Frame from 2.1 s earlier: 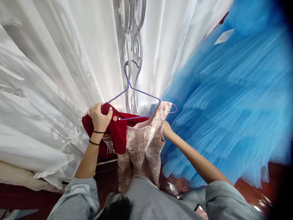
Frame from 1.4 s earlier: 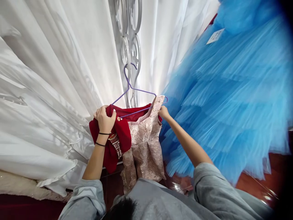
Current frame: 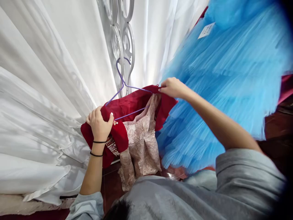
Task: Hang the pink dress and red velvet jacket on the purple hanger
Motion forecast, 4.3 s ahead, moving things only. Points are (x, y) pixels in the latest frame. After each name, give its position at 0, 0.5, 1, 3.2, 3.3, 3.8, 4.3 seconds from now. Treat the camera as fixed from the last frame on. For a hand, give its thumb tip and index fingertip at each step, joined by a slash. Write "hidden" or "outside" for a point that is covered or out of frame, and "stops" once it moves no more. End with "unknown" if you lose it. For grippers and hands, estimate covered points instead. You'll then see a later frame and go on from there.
red velvet jacket: (126, 111) (125, 117) (122, 112) (123, 110) (125, 114) (131, 116) (129, 116)
purple hanger: (126, 97) (123, 97) (123, 87) stops
left hand: (110, 113)/(103, 107) (107, 113)/(100, 108) (146, 102)/(143, 106) unknown
right hand: (159, 90)/(162, 92) (147, 123)/(144, 125) (152, 110)/(150, 107) (152, 109)/(149, 108) (163, 105)/(162, 103) (164, 108)/(161, 107) (155, 100)/(154, 96)

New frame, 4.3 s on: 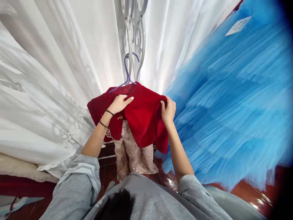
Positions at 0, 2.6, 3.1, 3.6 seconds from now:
left hand: (136, 100)/(127, 105) (121, 106)/(121, 102) (121, 106)/(120, 103) (98, 110)/(87, 103)
right hand: (162, 100)/(163, 96) (134, 137)/(136, 137) (131, 148)/(134, 152) (164, 133)/(167, 129)

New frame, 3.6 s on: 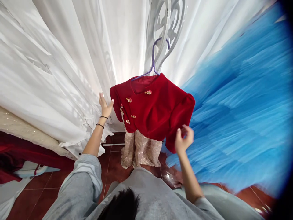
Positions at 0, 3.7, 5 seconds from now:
red velvet jacket: (151, 108) (139, 162) (139, 162)
pink brocade dress: (141, 149) (149, 127) hidden
purple hanger: (153, 69) (154, 80) (152, 78)
left hand: (113, 99)/(104, 92) (105, 98)/(108, 92) unknown
right hand: (178, 129)/(181, 125) (170, 117)/(170, 115) unknown

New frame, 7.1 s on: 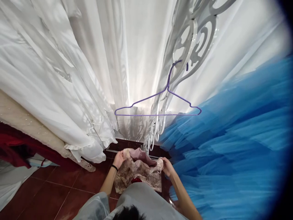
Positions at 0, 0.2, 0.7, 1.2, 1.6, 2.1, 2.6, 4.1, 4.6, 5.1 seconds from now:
red velvet jacket: (136, 180) (136, 180) (136, 180) (136, 180) (136, 180) (136, 180) (136, 180) hidden (146, 172) (139, 177)
pink brocade dress: (139, 168) (136, 162) (135, 152) (148, 150) (155, 145) (159, 148) (158, 150) (153, 144) stops
left hand: (128, 148)/(130, 150) (113, 137)/(113, 134) (121, 116)/(119, 110) (129, 113)/(126, 114) (128, 111)/(126, 111) (126, 114)/(124, 111) (129, 109)/(128, 109) unknown
right hand: (160, 159)/(161, 160) (167, 151)/(165, 147) (171, 143)/(174, 137) (191, 141)/(193, 136) (203, 125)/(202, 120) (195, 116)/(199, 119) (196, 109)/(194, 103) unknown

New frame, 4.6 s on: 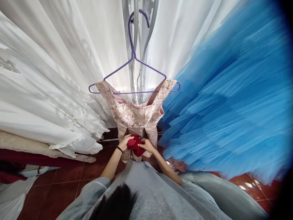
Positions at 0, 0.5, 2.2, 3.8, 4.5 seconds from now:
red velvet jacket: (136, 145) (123, 145) (182, 145) (82, 147) (93, 108)
pink brocade dress: (137, 119) (137, 119) (137, 119) (137, 125) (132, 124)
left hand: (135, 137)/(133, 136) (118, 133)/(118, 123) (139, 160)/(137, 159) (66, 97)/(60, 100) (107, 71)/(107, 71)
right hand: (137, 145)/(139, 145) (131, 142)/(133, 124) (228, 124)/(223, 112) (164, 82)/(168, 79) (160, 86)/(168, 96)

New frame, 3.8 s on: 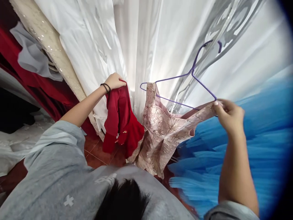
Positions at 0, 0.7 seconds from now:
red velvet jacket: (121, 121) (144, 102)
left hand: (124, 85)/(121, 85) (161, 76)/(162, 76)
right hand: (213, 103)/(218, 102) (207, 105)/(212, 118)

